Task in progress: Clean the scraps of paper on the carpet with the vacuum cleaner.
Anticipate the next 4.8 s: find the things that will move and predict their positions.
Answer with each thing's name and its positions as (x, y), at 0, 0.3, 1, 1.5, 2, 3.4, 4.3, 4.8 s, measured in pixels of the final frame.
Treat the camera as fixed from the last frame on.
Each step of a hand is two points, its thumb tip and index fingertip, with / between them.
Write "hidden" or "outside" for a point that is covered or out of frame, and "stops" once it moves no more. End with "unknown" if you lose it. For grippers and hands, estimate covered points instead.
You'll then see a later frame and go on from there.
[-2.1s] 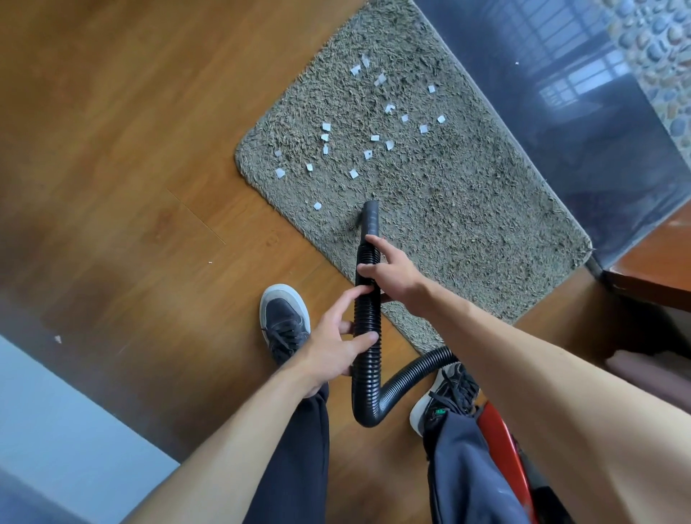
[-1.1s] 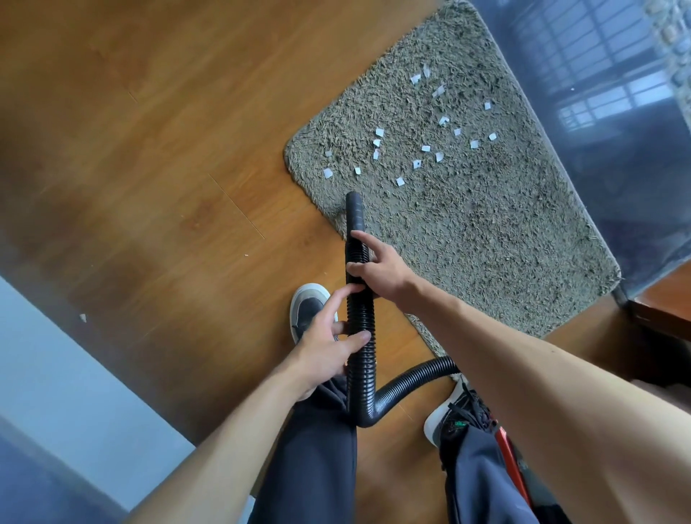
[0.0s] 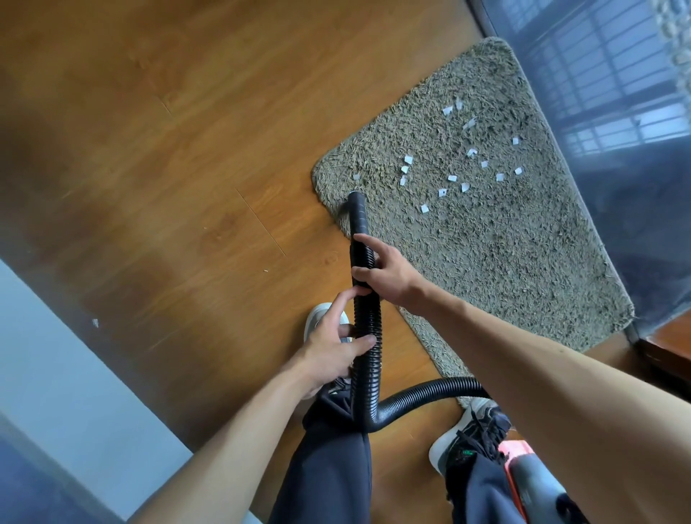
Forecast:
black ribbed vacuum hose: (368, 351) (372, 344) (394, 350) (411, 359) (430, 365) (394, 322) (391, 295) (401, 306)
left hand: (377, 336)/(376, 289) (379, 324)/(372, 276) (407, 335)/(416, 288) (429, 347)/(448, 294) (456, 352)/(478, 300) (414, 311)/(432, 267) (408, 278)/(419, 230) (423, 290)/(441, 247)
right hand: (353, 270)/(352, 234) (355, 258)/(355, 222) (400, 266)/(405, 235) (422, 267)/(430, 234) (444, 269)/(454, 236) (411, 245)/(420, 218) (393, 215)/(400, 185) (418, 228)/(428, 205)

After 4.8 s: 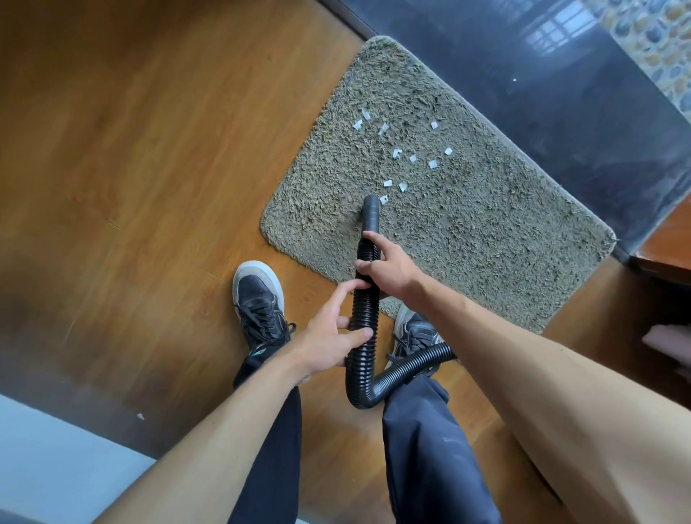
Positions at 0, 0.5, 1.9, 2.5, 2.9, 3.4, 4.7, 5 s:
black ribbed vacuum hose: (362, 344) (374, 334) (376, 332) (392, 317) (391, 303) (404, 309) (422, 281) (415, 277)
left hand: (371, 329)/(374, 286) (387, 317)/(392, 274) (389, 318)/(393, 275) (406, 297)/(410, 257) (403, 283)/(407, 241) (422, 288)/(430, 248) (438, 254)/(445, 214) (430, 249)/(434, 208)
right hand: (358, 262)/(364, 232) (377, 251)/(384, 220) (369, 253)/(374, 221) (384, 235)/(390, 202) (386, 219)/(391, 187) (411, 226)/(418, 197) (429, 190)/(435, 160) (417, 185)/(420, 155)

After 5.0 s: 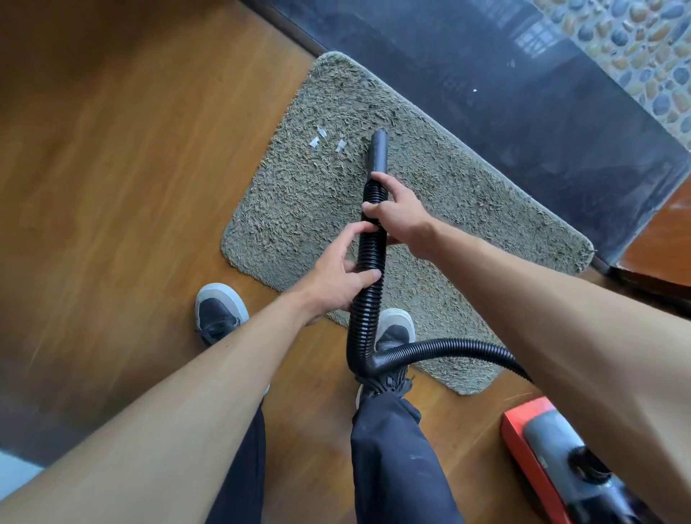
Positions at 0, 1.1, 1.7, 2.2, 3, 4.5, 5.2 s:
black ribbed vacuum hose: (366, 303) (325, 305) (338, 323) (334, 371) (404, 362) outside outside
left hand: (377, 274)/(380, 231) (325, 279)/(317, 231) (349, 302)/(354, 256) (349, 355)/(360, 312) (434, 345)/(463, 305) outside outside
right hand: (366, 206)/(371, 173) (301, 211)/(301, 176) (347, 234)/(349, 199) (351, 288)/(360, 254) (441, 272)/(456, 241) (592, 506)/(648, 505) outside

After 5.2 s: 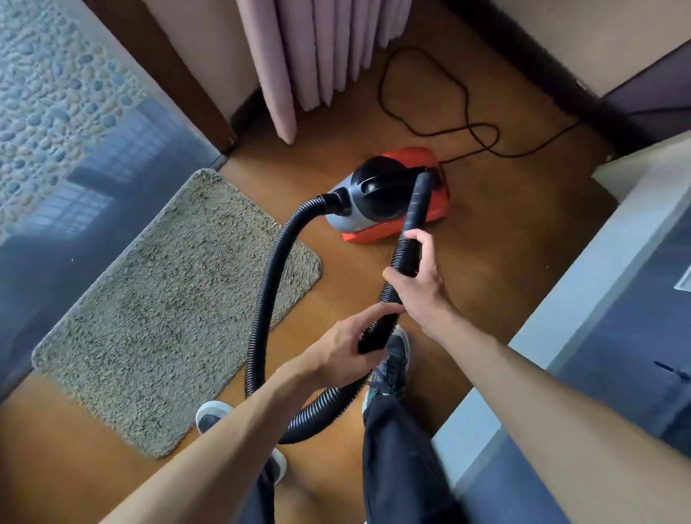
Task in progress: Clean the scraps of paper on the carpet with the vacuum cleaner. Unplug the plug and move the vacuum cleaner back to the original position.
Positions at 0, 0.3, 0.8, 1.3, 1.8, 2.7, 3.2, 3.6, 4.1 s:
black ribbed vacuum hose: (351, 384) (416, 364) (443, 352) (410, 328) (421, 324) (423, 318) (418, 322) (406, 330) (366, 338)
left hand: (381, 349)/(404, 306) (458, 336)/(480, 297) (473, 331)/(511, 297) (437, 304)/(457, 279) (445, 303)/(465, 280) (444, 297)/(459, 277) (443, 304)/(458, 283) (434, 311)/(453, 289) (398, 320)/(419, 295)
right hand: (388, 271)/(403, 236) (471, 261)/(487, 230) (499, 267)/(516, 242) (457, 255)/(469, 233) (453, 261)/(458, 247) (435, 224)/(436, 179) (446, 262)/(457, 241) (441, 278)/(449, 256) (414, 278)/(430, 256)

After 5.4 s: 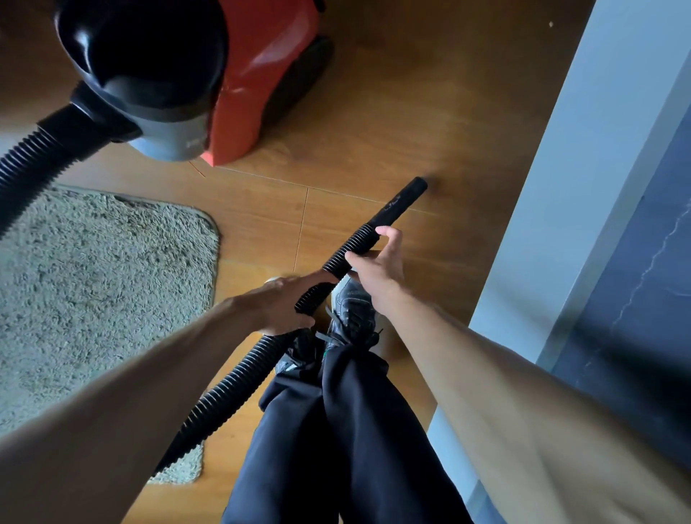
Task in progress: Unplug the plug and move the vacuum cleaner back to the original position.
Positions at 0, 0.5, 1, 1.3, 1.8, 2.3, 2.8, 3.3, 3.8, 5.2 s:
black ribbed vacuum hose: (262, 357) (281, 384) (515, 100) stops
left hand: (313, 321)/(339, 277) (290, 272)/(274, 210) (111, 191)/(60, 2) unknown
right hand: (351, 257)/(376, 232) (349, 262)/(367, 224) (344, 144)/outside unknown

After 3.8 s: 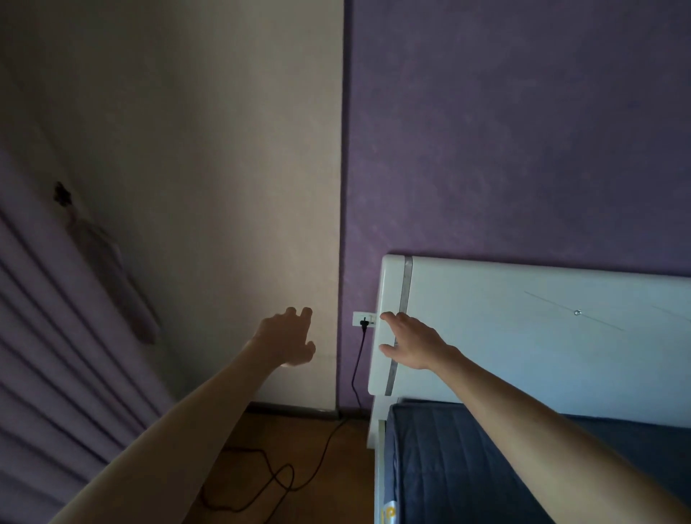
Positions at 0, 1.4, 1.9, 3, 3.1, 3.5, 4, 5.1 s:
black power plug with cord: (364, 324) hidden hidden (361, 343) (362, 341) (343, 330) (293, 295) (206, 271)
left hand: (314, 339)/(308, 308) (356, 364)/(358, 360) (358, 382)/(362, 385) (351, 411)/(350, 421) (349, 412)/(349, 422) (333, 412)/(339, 408) (293, 372)/(299, 367) (224, 341)/(227, 336)

